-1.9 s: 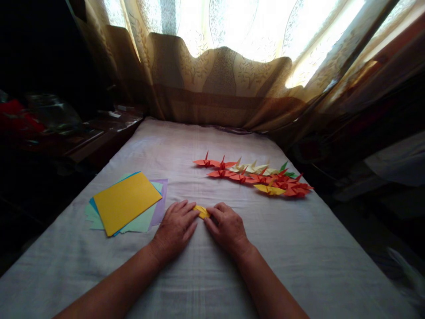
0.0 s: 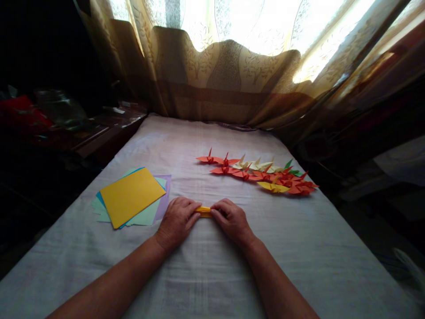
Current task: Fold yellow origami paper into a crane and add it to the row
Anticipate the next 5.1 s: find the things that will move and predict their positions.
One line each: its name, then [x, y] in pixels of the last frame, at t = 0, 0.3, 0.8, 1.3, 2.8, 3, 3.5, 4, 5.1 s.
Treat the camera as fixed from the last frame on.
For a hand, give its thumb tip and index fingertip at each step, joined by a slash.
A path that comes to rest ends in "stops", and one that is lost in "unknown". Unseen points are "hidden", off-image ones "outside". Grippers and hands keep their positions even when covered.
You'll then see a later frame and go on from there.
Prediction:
yellow origami crane: [204, 211] [205, 211] [205, 214] [203, 213] [203, 211] [205, 210] [205, 221] stops
left hand: [198, 214]/[201, 208] [197, 214]/[199, 214] [197, 213]/[202, 213] [199, 215]/[203, 202] [202, 231]/[204, 210] [202, 230]/[204, 210] [196, 224]/[203, 221] [202, 220]/[207, 217] [202, 212]/[204, 215]
right hand: [212, 210]/[209, 212] [210, 217]/[208, 209] [211, 212]/[207, 215] [211, 209]/[208, 206] [204, 222]/[203, 207] [204, 226]/[203, 209] [208, 224]/[206, 210] [211, 226]/[207, 210] [211, 217]/[207, 215]

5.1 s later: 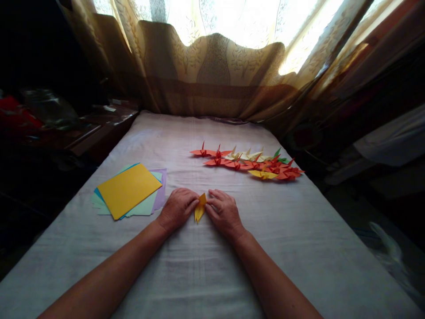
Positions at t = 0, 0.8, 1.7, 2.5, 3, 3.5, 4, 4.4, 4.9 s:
right hand: [206, 205]/[203, 203] [205, 200]/[204, 204] [205, 201]/[205, 204] [205, 202]/[204, 201] [205, 202]/[203, 201] [210, 203]/[205, 201] [209, 205]/[202, 200] [208, 200]/[206, 188] [208, 201]/[210, 187]

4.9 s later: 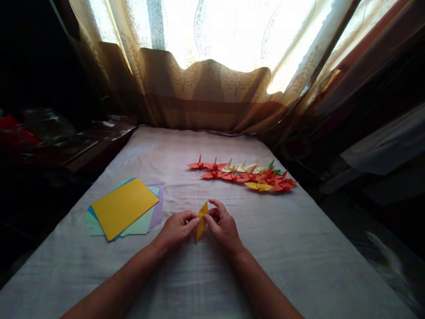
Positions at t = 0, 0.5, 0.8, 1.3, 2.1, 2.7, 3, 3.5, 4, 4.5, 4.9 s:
left hand: [199, 219]/[198, 227] [199, 226]/[204, 222] [201, 225]/[204, 223] [201, 219]/[201, 220] [200, 216]/[200, 219] [198, 215]/[198, 209] [200, 215]/[201, 210] [200, 216]/[202, 211] [198, 216]/[199, 208] [198, 213]/[198, 206] [198, 213]/[199, 205]
right hand: [207, 216]/[208, 201] [210, 216]/[206, 208] [211, 219]/[205, 220] [211, 224]/[203, 220] [207, 214]/[206, 214] [206, 211]/[207, 215] [206, 211]/[207, 215] [204, 211]/[207, 215] [205, 214]/[207, 217] [204, 214]/[206, 216] [208, 210]/[207, 213]

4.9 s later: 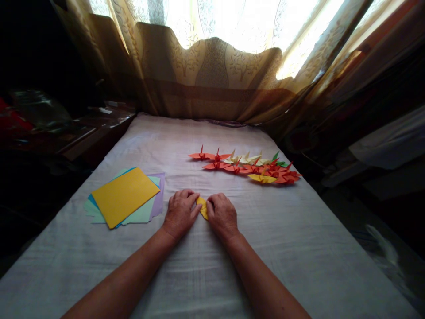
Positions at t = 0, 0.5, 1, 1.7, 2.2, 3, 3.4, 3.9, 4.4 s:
yellow origami crane: [203, 207] [201, 206] [205, 209] [206, 206] [203, 201] [207, 213] [206, 216] stops
left hand: [199, 204]/[200, 196] [198, 205]/[199, 195] [197, 205]/[199, 195] [203, 214]/[205, 206] [198, 203]/[203, 197] [202, 210]/[206, 209] [203, 212]/[205, 211] stops
right hand: [209, 201]/[207, 204] [208, 199]/[208, 202] [205, 220]/[207, 209] [211, 210]/[210, 211] [212, 213]/[211, 199] [212, 212]/[206, 209] [211, 215]/[207, 214] [210, 215]/[209, 214] [212, 213]/[211, 217]

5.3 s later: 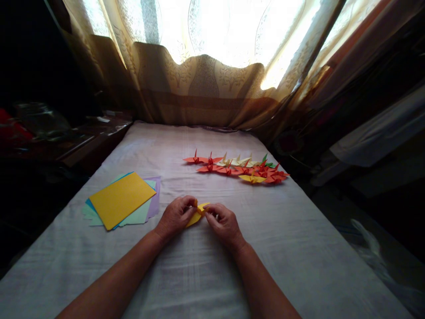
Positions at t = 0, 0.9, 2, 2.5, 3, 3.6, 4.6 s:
left hand: [194, 207]/[196, 206] [199, 216]/[201, 209] stops

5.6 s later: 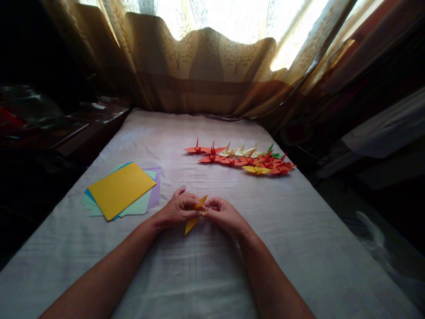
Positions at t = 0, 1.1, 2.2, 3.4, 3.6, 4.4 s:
yellow origami crane: [198, 213] [192, 206] [198, 206] [204, 206] [205, 212] [210, 201]
left hand: [201, 214]/[206, 211] [200, 205]/[198, 208] [202, 203]/[200, 206] [201, 201]/[201, 202] [201, 207]/[202, 209] [201, 199]/[196, 209]
right hand: [199, 213]/[205, 209] [198, 208]/[196, 211] [205, 206]/[204, 209] [215, 196]/[211, 199] [212, 202]/[209, 201] [220, 194]/[219, 197]

